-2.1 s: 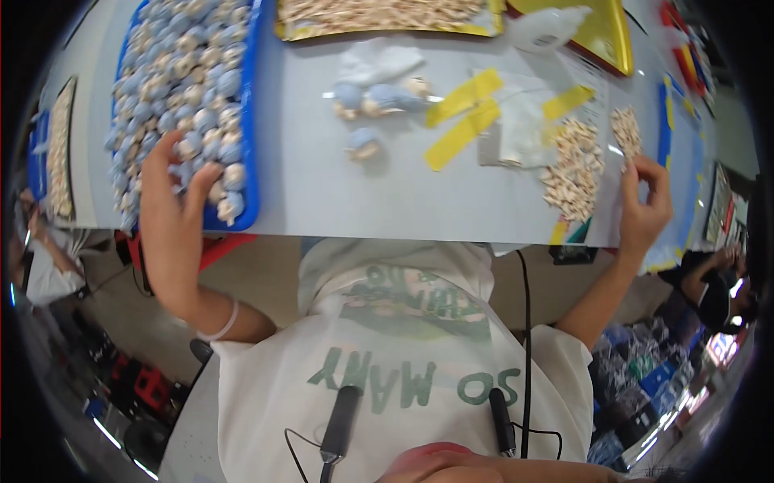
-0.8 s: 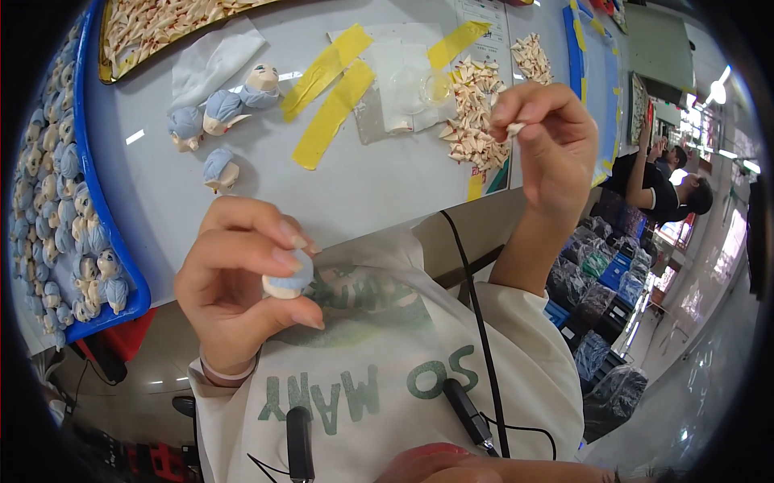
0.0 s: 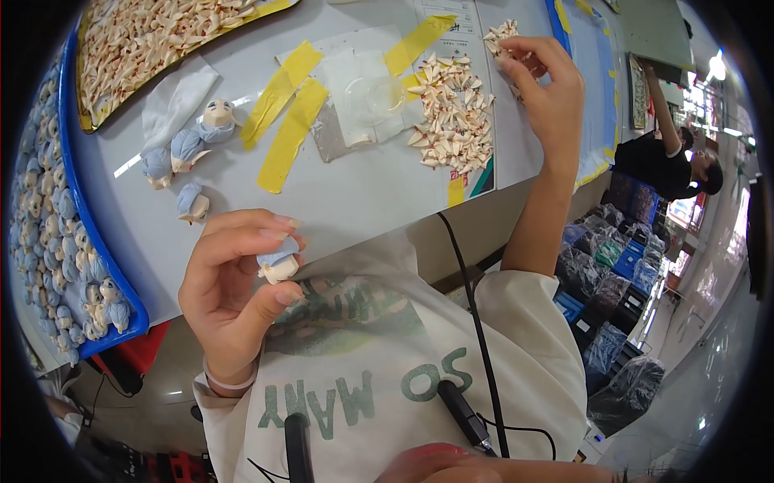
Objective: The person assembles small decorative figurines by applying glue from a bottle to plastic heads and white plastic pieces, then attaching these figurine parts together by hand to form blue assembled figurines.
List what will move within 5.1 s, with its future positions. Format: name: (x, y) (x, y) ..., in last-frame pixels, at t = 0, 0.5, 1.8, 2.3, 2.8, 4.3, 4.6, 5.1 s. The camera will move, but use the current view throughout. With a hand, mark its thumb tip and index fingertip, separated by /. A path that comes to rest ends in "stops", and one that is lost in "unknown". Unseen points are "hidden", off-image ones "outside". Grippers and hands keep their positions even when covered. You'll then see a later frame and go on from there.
blue-haired figurine head: (278, 260) (274, 255) (265, 266) (269, 278) (283, 276) (229, 196) stops
blue-haired figurine head: hidden hidden hidden hidden hidden hidden (58, 252) (45, 264)
small cream plastic ear piece: hidden hidden (501, 160) (440, 99) (392, 91) hidden hidden hidden
left hand: (300, 295)/(269, 235) (295, 283)/(263, 232) (290, 295)/(258, 241) (297, 327)/(269, 255) (309, 326)/(285, 255) (164, 243)/(147, 218) (37, 280)/(25, 259) (50, 255)/(40, 247)
right hand: (510, 63)/(508, 49) (516, 54)/(520, 48) (510, 165)/(500, 146) (445, 104)/(454, 81) (410, 92)/(409, 72) (504, 52)/(508, 49) (510, 48)/(513, 47) (555, 68)/(549, 54)

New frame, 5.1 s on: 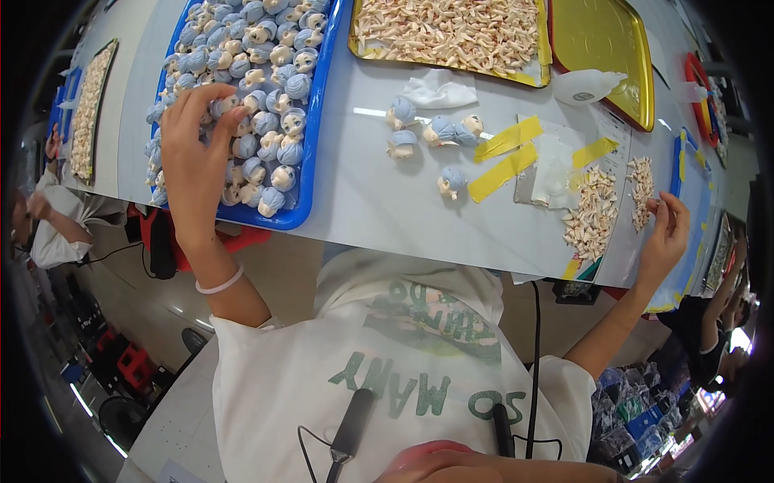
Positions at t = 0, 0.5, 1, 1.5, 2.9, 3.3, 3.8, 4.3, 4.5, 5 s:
blue-haired figurine head: (225, 106) (383, 207) (481, 245) (476, 246) (499, 269) (476, 229) (443, 178) (409, 132) stops
blue-haired figurine head: hidden hidden hidden hidden hidden hidden hidden (214, 73) (209, 81) (399, 221)
small cream plastic ear piece: hidden (639, 243) (585, 264) (598, 249) (518, 275) hidden hidden hidden hidden hidden
left hand: (235, 105)/(229, 91) (391, 235)/(382, 192) (491, 265)/(484, 216) (478, 278)/(486, 222) (498, 294)/(505, 243) (503, 293)/(523, 265) (431, 184)/(445, 154) (229, 67)/(228, 50) (237, 89)/(230, 60) (453, 271)/(432, 202)
right hand: (663, 206)/(663, 194) (636, 245)/(645, 236) (579, 263)/(593, 253) (598, 254)/(608, 244) (508, 286)/(535, 269) (510, 287)/(535, 293) (573, 256)/(590, 250) (601, 259)/(611, 253) (622, 265)/(629, 263) (656, 223)/(662, 215)

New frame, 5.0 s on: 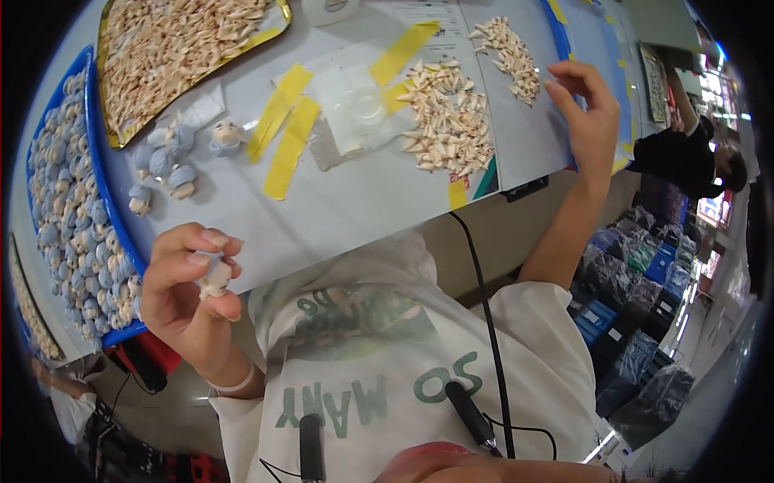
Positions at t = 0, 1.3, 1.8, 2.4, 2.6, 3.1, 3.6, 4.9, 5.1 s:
blue-haired figurine head: (213, 274) (282, 264) (267, 244) (313, 266) (317, 273) (254, 231) (208, 197) stops
blue-haired figurine head: hidden hidden hidden hidden hidden hidden (62, 228) (295, 264) (294, 257)
small cream plastic ear piece: hidden (432, 93) (383, 112) (319, 269) hidden hidden hidden hidden hidden
left hand: (239, 319)/(199, 257) (294, 301)/(284, 241) (271, 293)/(265, 222) (327, 289)/(289, 236) (337, 293)/(298, 245) (262, 229)/(234, 199) (59, 232)/(49, 226) (301, 308)/(286, 247) (298, 298)/(282, 234)
right hand: (552, 85)/(556, 72) (451, 97)/(450, 80) (397, 99)/(393, 86) (319, 276)/(333, 247) (323, 273)/(340, 261) (373, 210)/(380, 194) (435, 180)/(443, 167) (521, 70)/(519, 60) (535, 86)/(540, 76)

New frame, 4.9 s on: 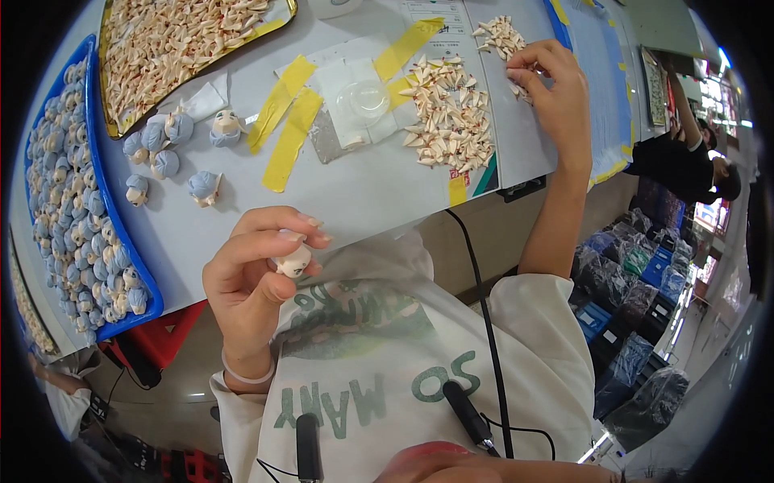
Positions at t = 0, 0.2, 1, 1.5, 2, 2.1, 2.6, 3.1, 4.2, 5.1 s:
blue-haired figurine head: (291, 256) (286, 248) (259, 250) (268, 233) (303, 251) (308, 262) (254, 223) (219, 175) stops
blue-haired figurine head: hidden hidden hidden hidden hidden hidden hidden hidden (253, 284) (242, 270)
small cream plastic ear piece: hidden (531, 77) (375, 97) (393, 118) (312, 256) (320, 260) hidden hidden hidden hidden
left hand: (298, 300)/(284, 238) (295, 290)/(280, 224) (284, 284)/(255, 221) (291, 286)/(266, 211) (314, 266)/(289, 233) (319, 264)/(294, 237) (265, 225)/(260, 197) (59, 268)/(48, 252) (267, 302)/(254, 267) (245, 305)/(242, 244)
right hand: (523, 68)/(522, 58) (538, 84)/(542, 73) (405, 88)/(398, 74) (390, 126)/(396, 104) (311, 257)/(330, 237) (320, 253)/(336, 250) (449, 130)/(459, 114) (516, 63)/(516, 56) (551, 105)/(553, 98) (431, 103)/(451, 81)

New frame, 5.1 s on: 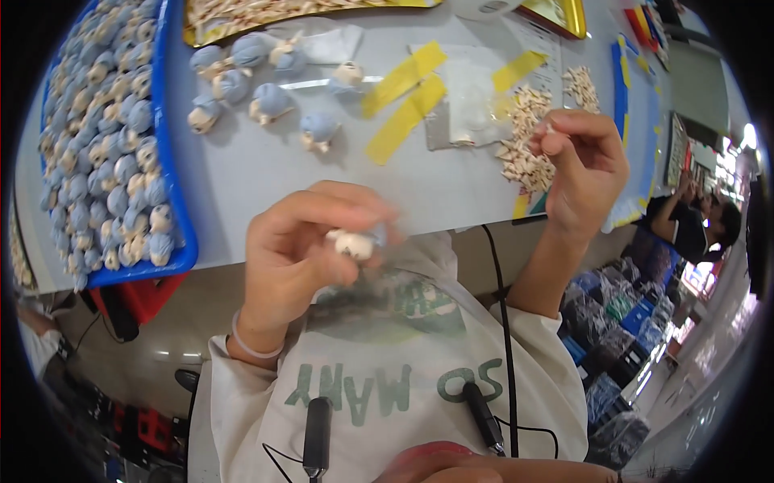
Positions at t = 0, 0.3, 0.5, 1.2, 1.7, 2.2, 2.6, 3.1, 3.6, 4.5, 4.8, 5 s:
blue-haired figurine head: (359, 240) (365, 235) (376, 239) (392, 266) (391, 276) (391, 282) (388, 280) (387, 277) (378, 274) (387, 210) (391, 203) (394, 208)
small cream plastic ear piece: (548, 128) hidden hidden hidden hidden hidden hidden hidden hidden (581, 160) (521, 123) (514, 119)
left hand: (360, 281)/(359, 212) (353, 290)/(363, 210) (367, 294)/(376, 218) (392, 308)/(397, 243) (394, 319)/(394, 255) (391, 326)/(394, 262) (387, 325)/(391, 263) (393, 308)/(392, 258) (382, 314)/(378, 256) (405, 250)/(395, 189) (403, 242)/(399, 180) (404, 248)/(401, 185)
right hand: (543, 133)/(562, 121) (570, 156)/(581, 143) (628, 384)/(641, 357) (571, 430)/(567, 419) (568, 436)/(553, 431) (574, 436)/(548, 439) (586, 426)/(554, 436) (590, 425)/(543, 445) (625, 412)/(583, 433) (583, 159)/(590, 157) (533, 122)/(543, 111) (518, 125)/(525, 108)

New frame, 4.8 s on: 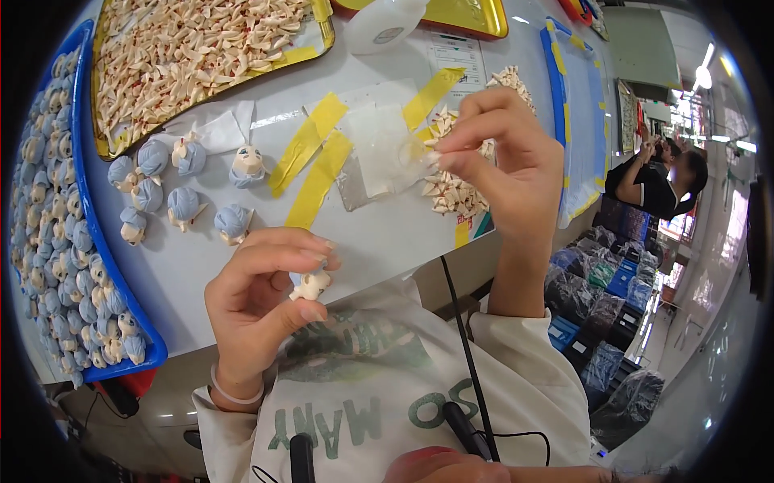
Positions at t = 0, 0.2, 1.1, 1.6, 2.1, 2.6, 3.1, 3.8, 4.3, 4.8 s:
blue-haired figurine head: (310, 281) (312, 286) (344, 306) (352, 318) (360, 312) (246, 276) (156, 236) stops
blue-haired figurine head: hidden hidden hidden hidden hidden hidden (39, 286) (300, 323) (319, 306) (310, 302)
small cream plastic ear piece: (433, 159) (425, 157) (383, 314) (381, 312) (379, 310) hidden hidden hidden hidden hidden
small cream plastic ear piece: hidden hidden hidden hidden hidden hidden hidden hidden (531, 94) (434, 149)
left hand: (327, 318)/(309, 261) (329, 324)/(313, 266) (362, 333)/(335, 279) (351, 306)/(354, 295) (368, 318)/(358, 290) (302, 274)/(294, 252) (46, 277)/(33, 265) (309, 384)/(279, 316) (339, 345)/(313, 293) (328, 345)/(304, 277)
right hand: (447, 155)/(455, 140) (432, 161)/(435, 143) (381, 330)/(396, 298) (369, 306)/(401, 303) (380, 310)/(394, 295) (387, 269)/(391, 246) (429, 244)/(432, 223) (530, 117)/(534, 102) (534, 99)/(537, 92) (460, 145)/(460, 131)

